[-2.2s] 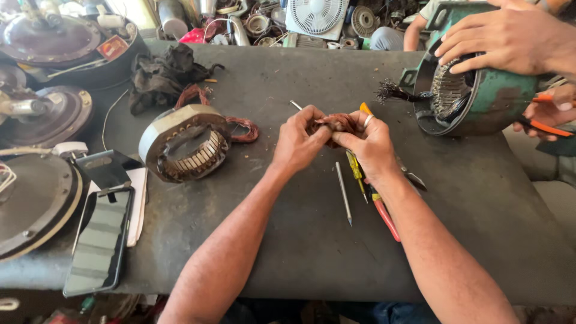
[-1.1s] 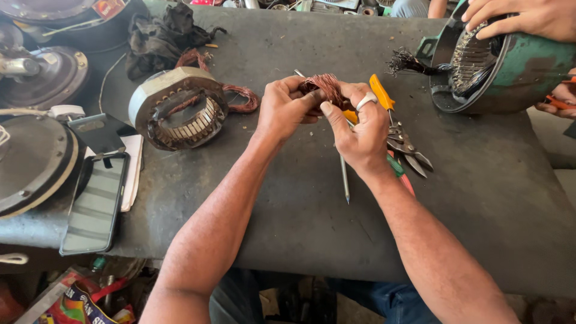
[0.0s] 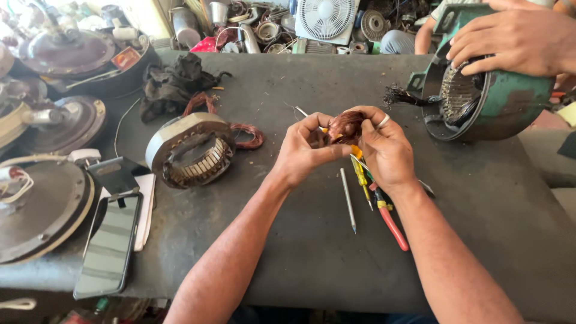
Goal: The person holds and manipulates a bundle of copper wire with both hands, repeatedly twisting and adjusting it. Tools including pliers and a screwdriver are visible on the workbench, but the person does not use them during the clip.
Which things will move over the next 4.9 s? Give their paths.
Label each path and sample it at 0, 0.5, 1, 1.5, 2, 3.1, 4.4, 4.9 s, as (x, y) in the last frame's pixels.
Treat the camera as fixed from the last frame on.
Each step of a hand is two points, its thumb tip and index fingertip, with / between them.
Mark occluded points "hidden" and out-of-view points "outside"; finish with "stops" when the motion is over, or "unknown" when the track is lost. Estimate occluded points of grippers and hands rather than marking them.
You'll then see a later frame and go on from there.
bundle of copper wire: (345, 128) (334, 123) (337, 132) (347, 131) (351, 134) (341, 120) (311, 131) (306, 132)
left hand: (346, 152)/(341, 131) (352, 144)/(346, 129) (345, 153)/(338, 141) (355, 161)/(353, 138) (366, 159)/(358, 147) (350, 143)/(349, 124) (317, 144)/(323, 140) (312, 149)/(318, 140)
right hand: (367, 120)/(352, 114) (367, 123)/(353, 124) (356, 120)/(344, 136) (366, 124)/(344, 122) (366, 123)/(372, 114) (374, 125)/(379, 103) (343, 132)/(348, 108) (344, 136)/(344, 115)

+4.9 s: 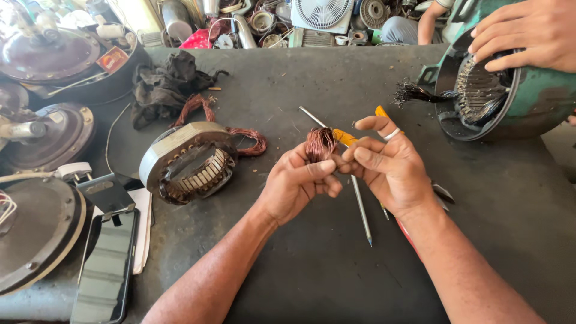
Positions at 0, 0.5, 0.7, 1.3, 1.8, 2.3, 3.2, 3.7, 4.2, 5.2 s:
bundle of copper wire: (320, 146) (325, 156) (325, 155) (323, 153) (325, 152) (323, 153) (324, 154) (325, 157) (319, 151) (316, 153)
left hand: (329, 166)/(335, 155) (343, 186)/(339, 171) (346, 182)/(339, 175) (345, 176)/(340, 169) (344, 175)/(336, 173) (342, 175)/(336, 172) (342, 175)/(336, 173) (343, 176)/(335, 173) (335, 165)/(333, 162) (342, 175)/(329, 167)
right hand: (363, 149)/(363, 125) (359, 157)/(358, 129) (361, 158)/(363, 133) (364, 153)/(370, 126) (356, 161)/(368, 125) (360, 157)/(368, 125) (354, 160)/(371, 126) stops

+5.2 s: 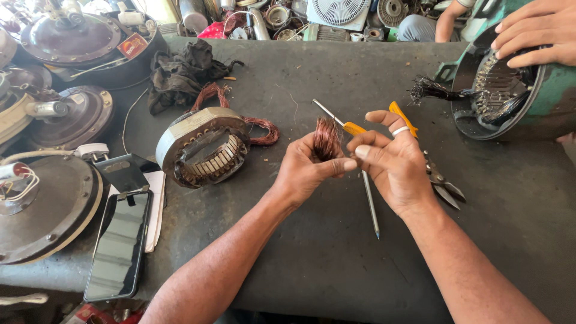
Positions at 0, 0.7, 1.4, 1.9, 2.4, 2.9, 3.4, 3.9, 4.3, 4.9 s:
left hand: (353, 163)/(340, 155) (353, 159)/(348, 153) (347, 156)/(343, 151) (349, 159)/(348, 149) (351, 161)/(346, 155) (351, 164)/(349, 153) stops
right hand: (363, 149)/(371, 117) (367, 149)/(370, 119) (379, 147)/(374, 118) (375, 144)/(378, 115) (364, 151)/(374, 118) (363, 151)/(370, 119) (369, 146)/(370, 118) (360, 152)/(371, 118) (359, 153)/(367, 118) (369, 150)/(369, 118)

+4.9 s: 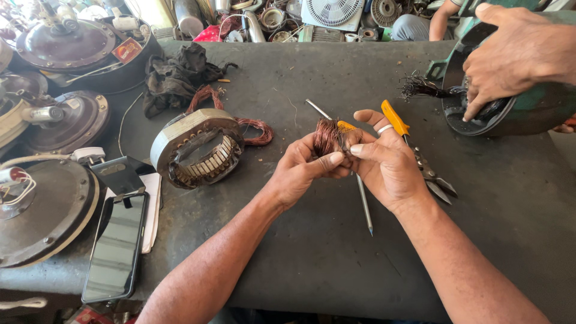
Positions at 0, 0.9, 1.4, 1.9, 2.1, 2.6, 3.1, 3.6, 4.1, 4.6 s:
right hand: (359, 146)/(358, 115) (358, 150)/(358, 115) (360, 148)/(357, 114) (346, 153)/(354, 116) (356, 148)/(356, 117) (355, 145)/(357, 114) (351, 148)/(358, 114) (358, 145)/(359, 116) (362, 139)/(357, 116) (357, 143)/(360, 116)

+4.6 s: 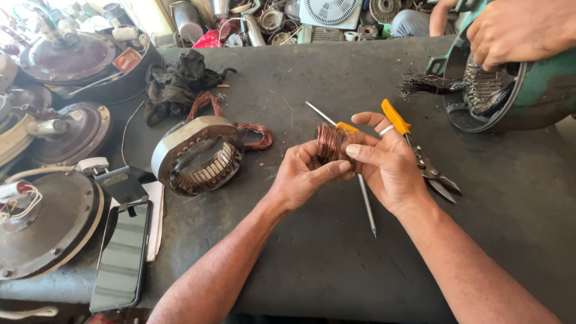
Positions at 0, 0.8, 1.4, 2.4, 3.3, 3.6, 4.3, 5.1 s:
right hand: (355, 146)/(357, 119) (359, 144)/(358, 116) (353, 152)/(360, 118) (360, 142)/(355, 123) (351, 152)/(357, 120) (349, 156)/(354, 120) (366, 148)/(359, 123) (352, 151)/(354, 123)

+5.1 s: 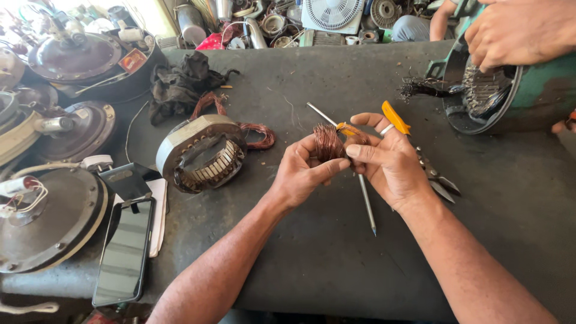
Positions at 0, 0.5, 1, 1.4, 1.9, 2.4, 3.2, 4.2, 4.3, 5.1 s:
left hand: (343, 162)/(341, 148) (337, 160)/(332, 143) (338, 156)/(338, 137) (333, 157)/(334, 136) (338, 157)/(339, 137) (332, 153)/(330, 137) (330, 158)/(327, 133) (333, 159)/(328, 130) (331, 160)/(328, 130) (335, 163)/(331, 132)
right hand: (354, 148)/(357, 121) (357, 140)/(357, 119) (358, 148)/(361, 119) (365, 141)/(366, 117) (357, 139)/(361, 118) (363, 138)/(364, 117) (358, 142)/(363, 117) (356, 143)/(361, 119) stops

